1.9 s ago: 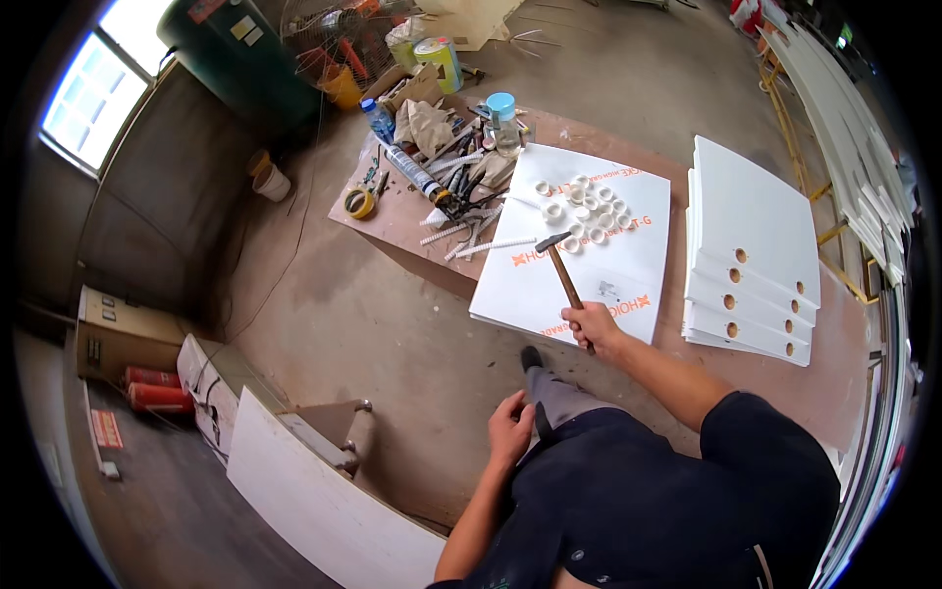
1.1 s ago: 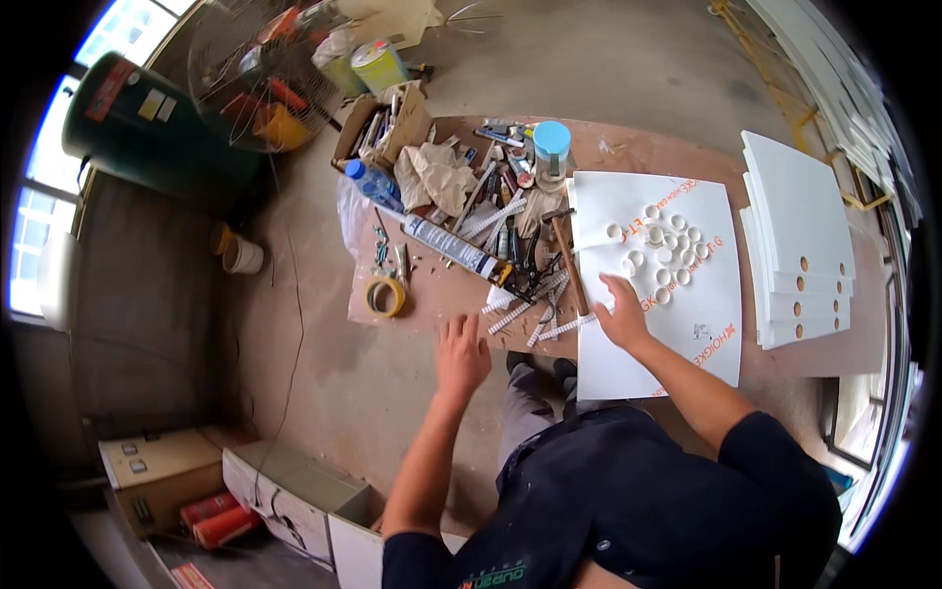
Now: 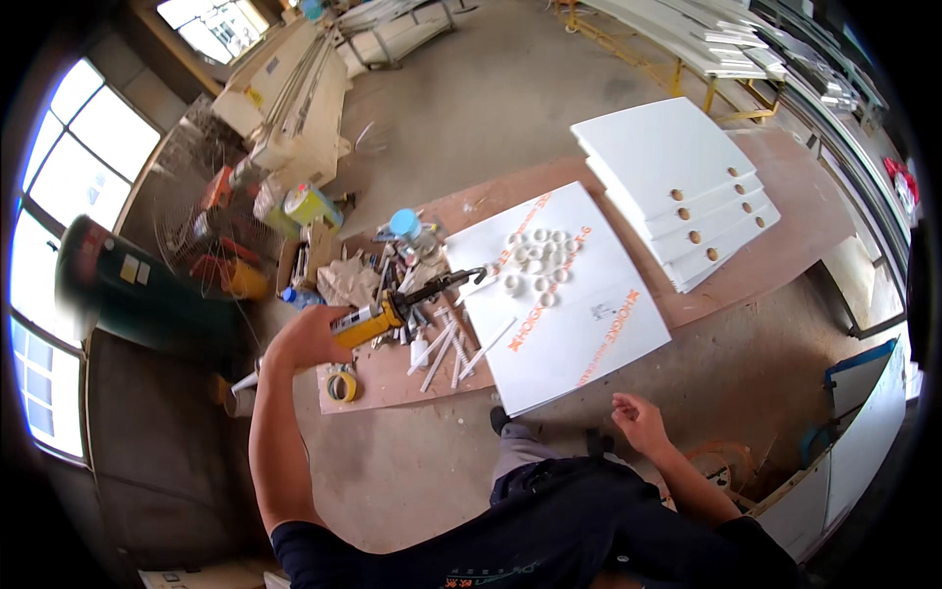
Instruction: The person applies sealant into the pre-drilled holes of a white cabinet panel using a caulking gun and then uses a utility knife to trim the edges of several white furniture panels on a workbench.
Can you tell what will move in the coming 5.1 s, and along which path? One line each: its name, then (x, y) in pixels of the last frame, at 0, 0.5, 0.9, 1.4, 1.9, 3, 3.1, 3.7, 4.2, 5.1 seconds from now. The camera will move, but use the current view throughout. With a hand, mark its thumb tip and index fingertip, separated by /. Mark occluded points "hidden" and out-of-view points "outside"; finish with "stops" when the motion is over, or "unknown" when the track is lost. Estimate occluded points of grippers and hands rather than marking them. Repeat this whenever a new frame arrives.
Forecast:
yellow caulking gun: (353, 327) (717, 342) (807, 231) (791, 212) (778, 206) (783, 208) (785, 211) (779, 223) (800, 253) (812, 261)
left hand: (350, 357)/(355, 317) (679, 358)/(716, 330) (791, 248)/(810, 213) (774, 222)/(775, 201) (767, 224)/(762, 204) (771, 218)/(768, 197) (773, 221)/(771, 200) (767, 241)/(764, 215) (786, 258)/(785, 233) (798, 272)/(798, 245)
right hand: (614, 417)/(616, 395) (760, 413)/(742, 365) (838, 339)/(834, 319) (841, 290)/(827, 263) (836, 265)/(822, 249) (845, 255)/(832, 259) (847, 256)/(834, 263) (836, 268)/(831, 274) (861, 303)/(849, 292) (871, 300)/(855, 306)

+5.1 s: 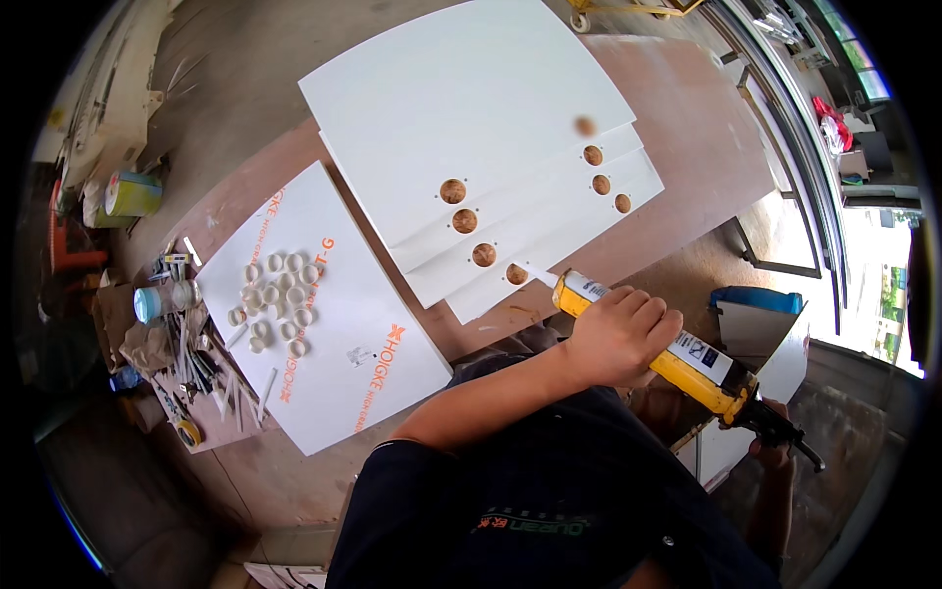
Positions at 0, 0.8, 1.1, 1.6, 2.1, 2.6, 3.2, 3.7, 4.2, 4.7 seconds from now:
yellow caulking gun: (680, 355) (683, 328) (733, 303) (733, 269) (746, 256) (728, 217) (730, 190) (737, 183) (726, 163) (733, 173)
left hand: (652, 345)/(666, 316) (666, 332)/(676, 298) (718, 303)/(737, 281) (716, 267)/(729, 238) (729, 256)/(742, 224) (707, 227)/(715, 194) (709, 200)/(714, 166) (720, 190)/(724, 156) (699, 168)/(708, 137) (717, 177)/(730, 153)
right hand: (749, 447)/(734, 399) (761, 399)/(738, 381) (781, 388)/(756, 370) (787, 331)/(765, 336) (811, 324)/(783, 316) (808, 272)/(781, 277) (815, 245)/(780, 250) (825, 249)/(790, 246) (812, 222)/(781, 234) (837, 254)/(805, 233)

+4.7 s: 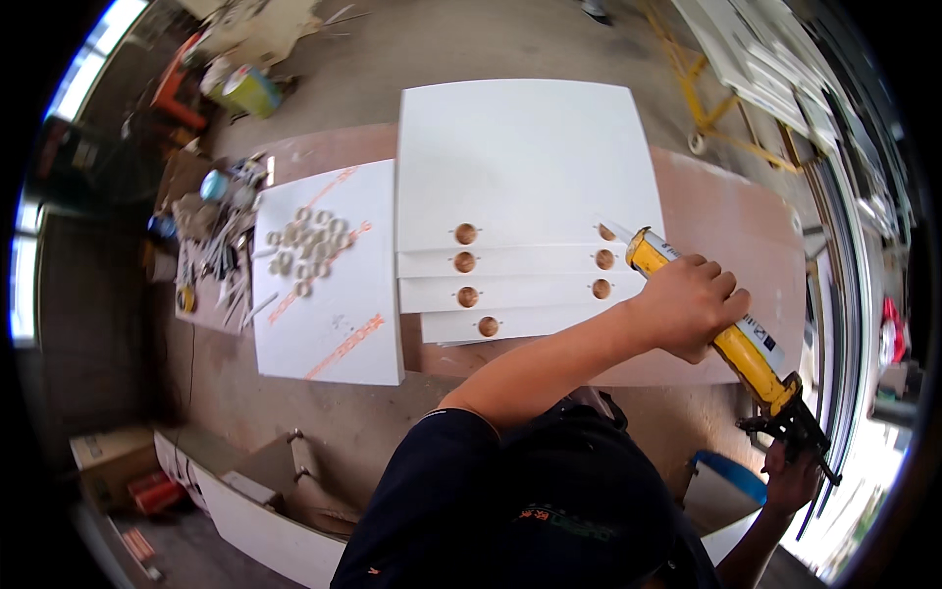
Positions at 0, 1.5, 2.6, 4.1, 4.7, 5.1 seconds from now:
yellow caulking gun: (733, 331) (270, 270) (256, 282) stops
left hand: (707, 326)/(727, 305) (288, 284)/(286, 286) (294, 292)/(295, 277) (309, 299)/(296, 278) (316, 296)/(307, 288) (321, 282)/(314, 275)
right hand: (814, 461)/(793, 427) (371, 255)/(374, 250) (484, 260)/(481, 248) (618, 253)/(618, 247) (611, 264)/(625, 237) (584, 267)/(600, 233)

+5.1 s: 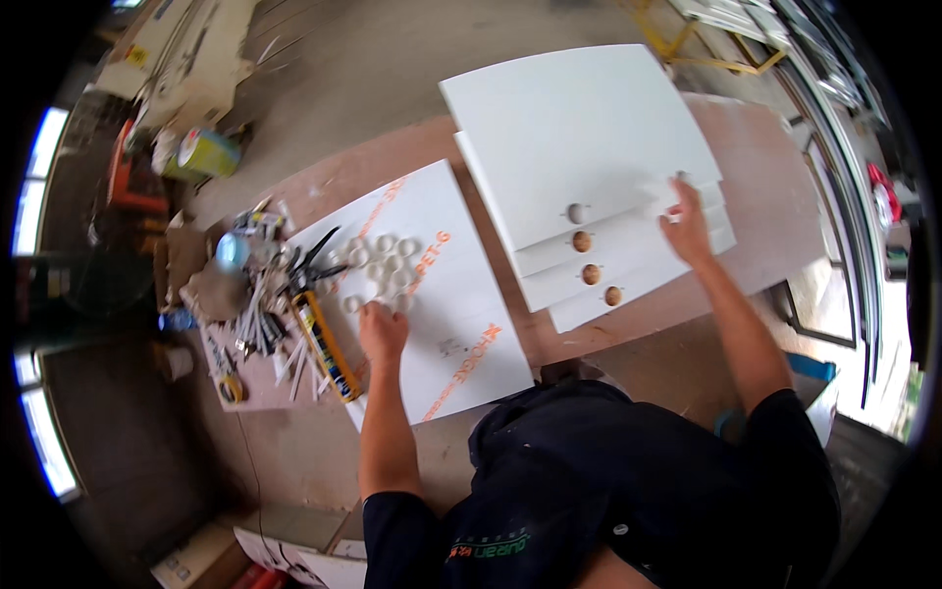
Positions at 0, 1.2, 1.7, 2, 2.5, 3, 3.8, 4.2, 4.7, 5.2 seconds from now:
white plastic cap: hidden (562, 279) (588, 245) stops
left hand: (400, 310)/(389, 304) (558, 282)/(548, 265) (578, 259)/(578, 254) (577, 257)/(576, 248) (584, 276)/(581, 254) (586, 280)/(584, 265) (446, 285)/(424, 265) (437, 281)/(430, 270) (450, 281)/(447, 275) (424, 283)/(407, 270)
right hand: (671, 220)/(677, 186) (686, 229)/(678, 214) (678, 246)/(683, 213) (677, 247)/(681, 212) (676, 249)/(680, 211) (674, 249)/(682, 212) (669, 262)/(673, 222) (612, 316)/(608, 285) (530, 324)/(515, 299) (499, 332)/(499, 304)

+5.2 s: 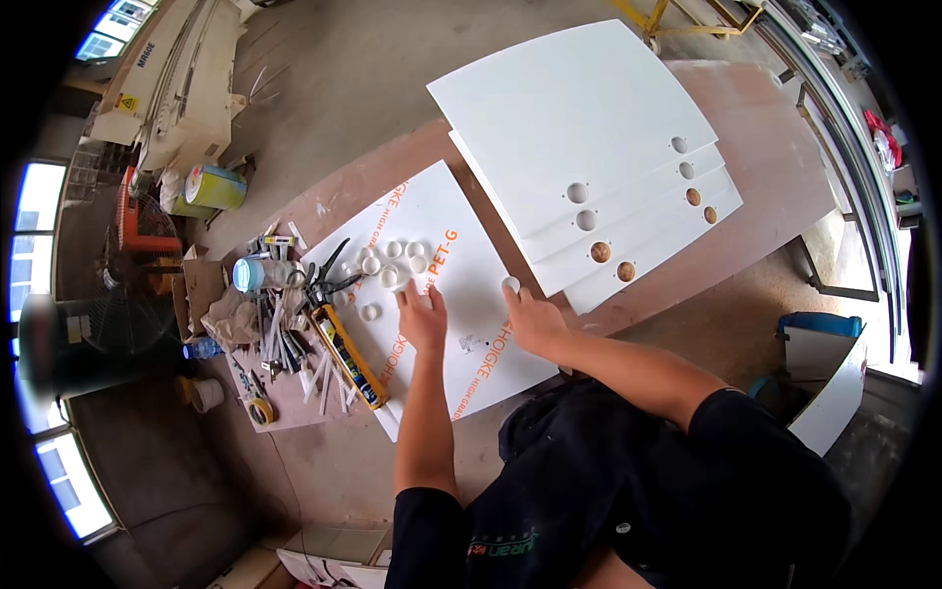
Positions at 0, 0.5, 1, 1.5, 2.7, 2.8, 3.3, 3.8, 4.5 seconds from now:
white plastic cap: (511, 286) (611, 265) (599, 250) stops
white plastic cap: hidden hidden (474, 304) (576, 319) (693, 195) stops
white plastic cap: hidden hidden hidden (565, 351) (642, 297) (655, 289) (707, 212) stops
white plastic cap: hidden hidden hidden hidden hidden hidden hidden (396, 293) (577, 307)
left hand: (433, 288)/(415, 278) (431, 274)/(427, 277) (483, 312)/(479, 314) (569, 326)/(575, 343) (628, 278)/(626, 277) (637, 274)/(626, 265) (613, 301)/(611, 298) (411, 296)/(383, 289) (561, 312)/(564, 309)
right hand: (515, 324)/(510, 297) (605, 286)/(604, 281) (609, 291)/(599, 256) (585, 316)/(577, 303) (670, 253)/(669, 218) (656, 284)/(649, 261) (704, 229)/(701, 224) (694, 247)/(703, 214) (579, 329)/(580, 321)

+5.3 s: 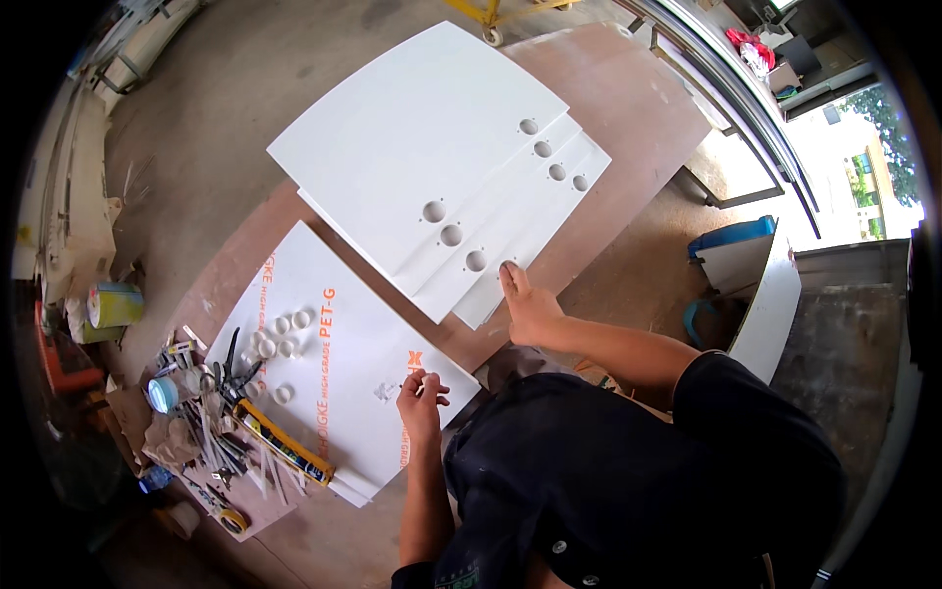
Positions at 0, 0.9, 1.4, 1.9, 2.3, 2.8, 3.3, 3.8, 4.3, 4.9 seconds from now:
yellow caulking gun: (277, 437) (277, 437) (277, 437) (265, 412) (283, 498) (245, 493) (221, 462) (227, 471) stops
white plastic cap: (283, 393) (283, 393) (283, 393) (283, 393) (283, 393) (278, 417) (229, 461) (229, 461) (229, 461) hidden
white plastic cap: hidden hidden hidden hidden (279, 358) (271, 374) (243, 396) (245, 400) (253, 397) hidden
white plastic cap: hidden hidden hidden hidden (287, 345) (259, 405) (183, 462) (183, 462) (183, 462) hidden
white plastic cap: hidden hidden hidden hidden (282, 309) (243, 349) (229, 379) hidden hidden hidden
white plastic cap: hidden hidden (297, 314) (297, 314) (297, 314) (238, 352) (241, 351) hidden hidden hidden
utility knife blade: hidden hidden hidden hidden hidden hidden (162, 370) (162, 370) (182, 342) (179, 328)
left hand: (430, 375)/(427, 371) (465, 380)/(457, 373) (417, 449)/(423, 431) (315, 419)/(281, 423) (325, 523)/(289, 512) (277, 518)/(250, 508) (248, 486)/(222, 476) (291, 480)/(268, 467) (332, 475)/(316, 463) (253, 459)/(236, 455)
right hand: (515, 320)/(506, 271) (505, 331)/(483, 302) (434, 449)/(409, 441) (428, 370)/(425, 368) (346, 297)/(350, 277) (268, 378)/(262, 356) (286, 418)/(284, 383) (235, 394)/(221, 369) (213, 331)/(217, 323) (216, 323)/(221, 317)

